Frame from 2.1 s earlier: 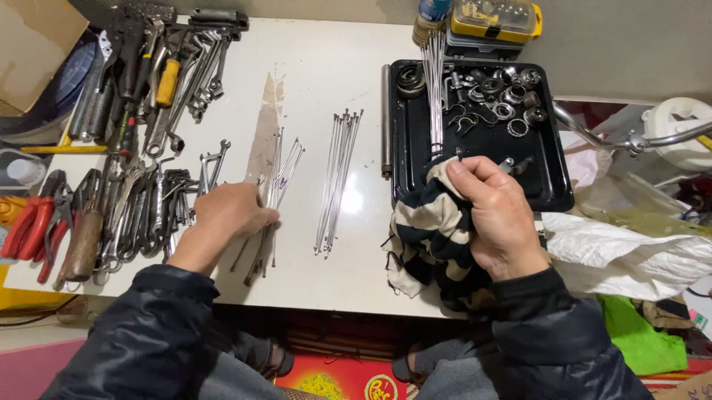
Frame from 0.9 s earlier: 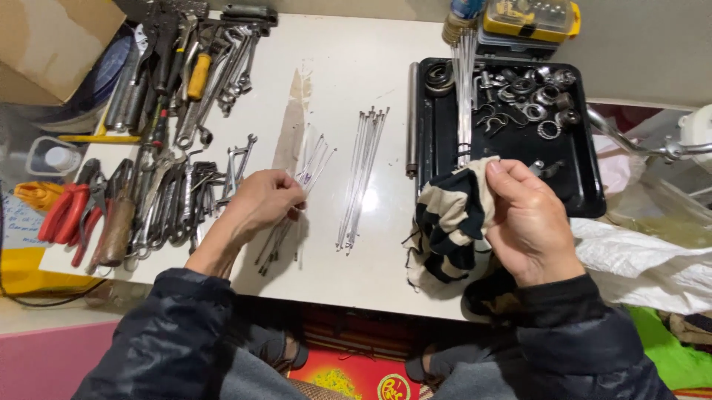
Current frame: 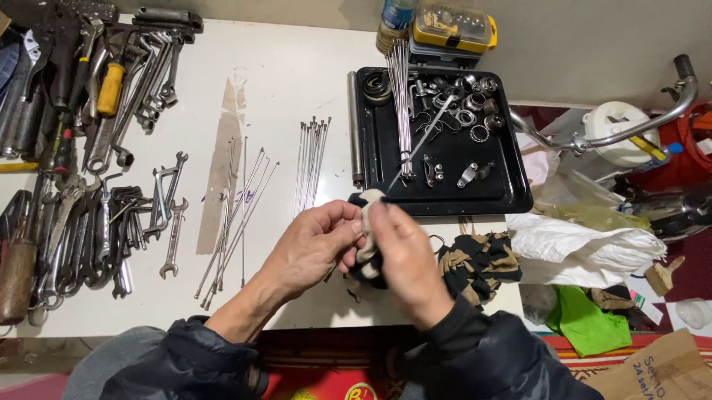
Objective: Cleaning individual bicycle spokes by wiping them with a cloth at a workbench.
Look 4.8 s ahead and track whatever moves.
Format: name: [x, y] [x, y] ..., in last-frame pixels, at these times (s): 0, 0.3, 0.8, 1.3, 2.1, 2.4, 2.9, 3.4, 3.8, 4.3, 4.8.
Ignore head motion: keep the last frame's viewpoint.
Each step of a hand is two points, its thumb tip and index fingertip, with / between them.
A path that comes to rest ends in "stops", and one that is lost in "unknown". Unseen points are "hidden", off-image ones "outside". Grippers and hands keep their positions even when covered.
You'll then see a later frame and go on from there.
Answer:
black and cream striped cloth: [369, 236] [400, 221] [379, 230] [422, 213] [389, 223] [372, 253] [414, 217] [398, 227] [398, 219] [419, 207] [373, 252]
thin steel bicycle spoke: [392, 187] [406, 208] [393, 190] [402, 214] [387, 195] [376, 200] [396, 205] [391, 210] [391, 205] [394, 232] [383, 196]
left hand: [361, 225]/[369, 226] [369, 245]/[378, 251] [360, 235]/[360, 236] [363, 262]/[369, 263] [359, 246]/[358, 243] [362, 248]/[368, 251] [362, 262]/[355, 255] [355, 258]/[369, 262] [365, 260]/[359, 252] [365, 272]/[376, 276] [361, 251]/[359, 243]
right hand: [364, 208]/[347, 232] [433, 165]/[428, 197] [386, 184]/[390, 222] [448, 151]/[443, 183] [387, 180]/[388, 209] [371, 197]/[384, 230] [443, 153]/[441, 183] [420, 162]/[423, 189] [403, 177]/[405, 202] [459, 143]/[460, 175] [364, 208]/[379, 227]

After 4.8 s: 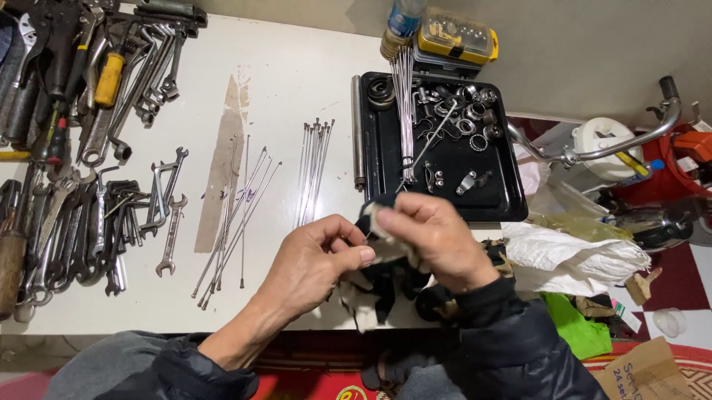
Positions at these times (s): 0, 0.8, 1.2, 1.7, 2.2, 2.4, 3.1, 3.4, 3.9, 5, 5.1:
black and cream striped cloth: [382, 256] [389, 251] [430, 221] [412, 229] [388, 248] [399, 235] [389, 252] [419, 231] [400, 237] [424, 229] [410, 235]
thin steel bicycle spoke: [393, 200] [394, 203] [407, 228] [404, 227] [394, 203] [394, 223] [393, 208] [395, 237] [389, 226] [405, 218] [406, 208]
left hand: [369, 254]/[366, 246] [370, 258]/[364, 251] [372, 277]/[385, 278] [377, 275]/[386, 278] [370, 261]/[360, 254] [374, 271]/[378, 272] [366, 265]/[360, 259] [366, 282]/[370, 291] [367, 268]/[367, 267] [367, 269]/[365, 264] [365, 263]/[361, 255]
right hand: [374, 211]/[388, 231] [385, 205]/[395, 223] [463, 157]/[464, 185] [445, 171]/[450, 193] [372, 218]/[388, 239] [414, 188]/[422, 205] [380, 215]/[392, 230] [450, 172]/[452, 183] [410, 193]/[419, 206] [450, 171]/[461, 194] [420, 188]/[436, 207]

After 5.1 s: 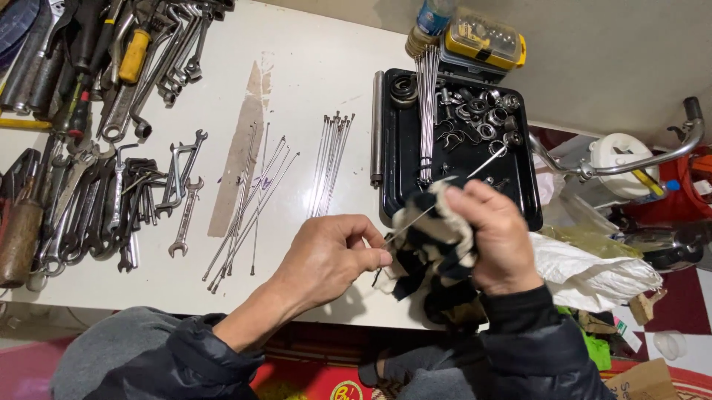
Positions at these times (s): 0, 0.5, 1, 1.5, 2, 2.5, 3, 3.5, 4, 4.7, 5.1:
black and cream striped cloth: [432, 236] [406, 243] [420, 211] [390, 232] [448, 232] [442, 233] [409, 251] [418, 246] [443, 237] [446, 223] [443, 228]
thin steel bicycle spoke: [429, 209] [429, 203] [396, 264] [425, 193] [423, 223] [416, 240] [416, 208] [409, 219] [410, 244] [418, 257] [413, 253]
left hand: [384, 260]/[380, 252] [401, 222]/[394, 232] [408, 268]/[404, 280] [390, 240]/[402, 248] [390, 258]/[395, 249] [384, 267]/[394, 268] [390, 257]/[390, 254] [392, 260]/[389, 256] [385, 271]/[399, 276] [395, 285]/[409, 297] [411, 288]/[389, 284]
right hand: [446, 190]/[460, 210] [419, 208]/[420, 216] [389, 244]/[399, 241] [408, 217]/[405, 221] [476, 176]/[476, 199] [490, 161]/[480, 179] [410, 206]/[415, 219] [412, 200]/[422, 222] [476, 172]/[479, 187] [484, 172]/[486, 177] [481, 174]/[494, 180]

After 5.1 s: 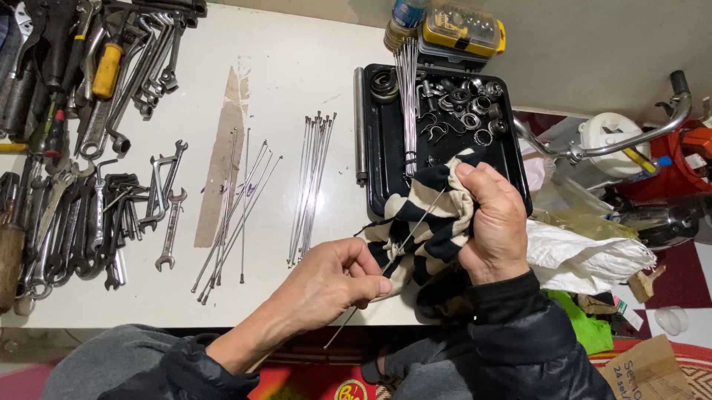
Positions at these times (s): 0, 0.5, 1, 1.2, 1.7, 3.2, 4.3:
black and cream striped cloth: [425, 224] [424, 223] [422, 222] [422, 222] [395, 239] [412, 238] [400, 232]
thin steel bicycle spoke: [396, 252] [397, 264] [395, 263] [396, 265] [376, 243] [368, 213] [389, 235]
left hand: [395, 287]/[374, 285] [391, 292]/[385, 299] [382, 284]/[397, 294] [391, 288]/[393, 301] [379, 256]/[379, 254] [368, 234]/[377, 234] [381, 261]/[380, 253]
right hand: [459, 167]/[473, 172] [460, 168]/[481, 192] [458, 164]/[454, 163] [460, 165]/[461, 175] [396, 199]/[402, 212] [454, 202]/[419, 195] [402, 199]/[409, 200]

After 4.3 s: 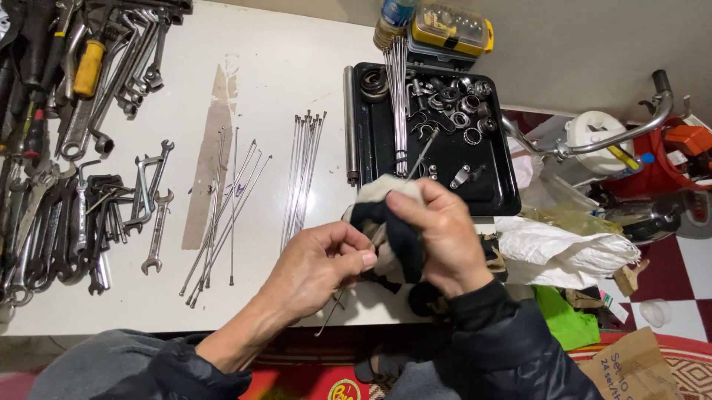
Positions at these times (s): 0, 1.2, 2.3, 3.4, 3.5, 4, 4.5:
black and cream striped cloth: [389, 228] [393, 233] [423, 220] [388, 233] [400, 227] [389, 228] [422, 224]
thin steel bicycle spoke: [378, 231] [382, 230] [391, 250] [379, 224] [386, 225] [380, 224] [385, 249]
left hand: [371, 257]/[370, 250] [375, 263]/[370, 256] [377, 280]/[380, 286] [369, 260]/[362, 250] [371, 265]/[371, 254] [362, 255]/[377, 257] [369, 280]/[372, 275]
right hand: [391, 195]/[399, 196] [394, 203]/[404, 207] [455, 166]/[451, 166] [380, 200]/[390, 204] [403, 178]/[410, 182] [379, 199]/[388, 204] [441, 164]/[449, 173]

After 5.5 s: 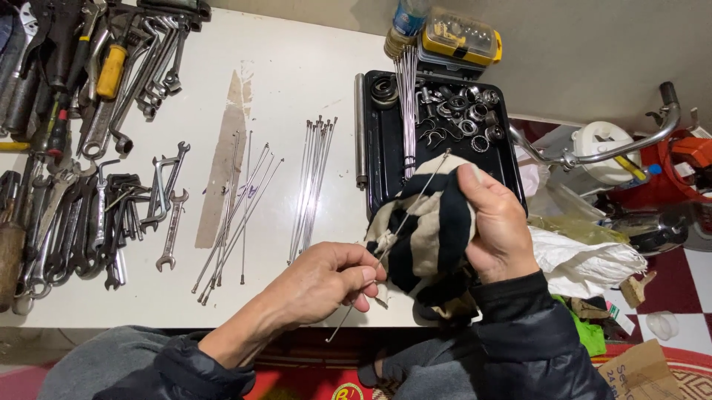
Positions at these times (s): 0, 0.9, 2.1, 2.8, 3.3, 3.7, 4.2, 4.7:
black and cream striped cloth: [425, 228] [424, 215] [420, 217] [420, 218] [414, 219] stops
thin steel bicycle spoke: [390, 246] [400, 258] [391, 268] [399, 279] [393, 277] [395, 267] [401, 279] [397, 280]
left hand: [372, 272]/[384, 281] [391, 292]/[380, 289] [395, 288]/[387, 301] [394, 297]/[396, 300] [398, 293]/[386, 291] [396, 284]/[397, 287] [398, 296]/[410, 295] [398, 294]/[402, 299]
right hand: [460, 167]/[439, 169] [468, 171]/[466, 166] [459, 176]/[448, 165] [453, 179]/[450, 178] [446, 175]/[449, 174] [449, 175]/[450, 166] [459, 182]/[436, 164] [454, 179]/[437, 163]

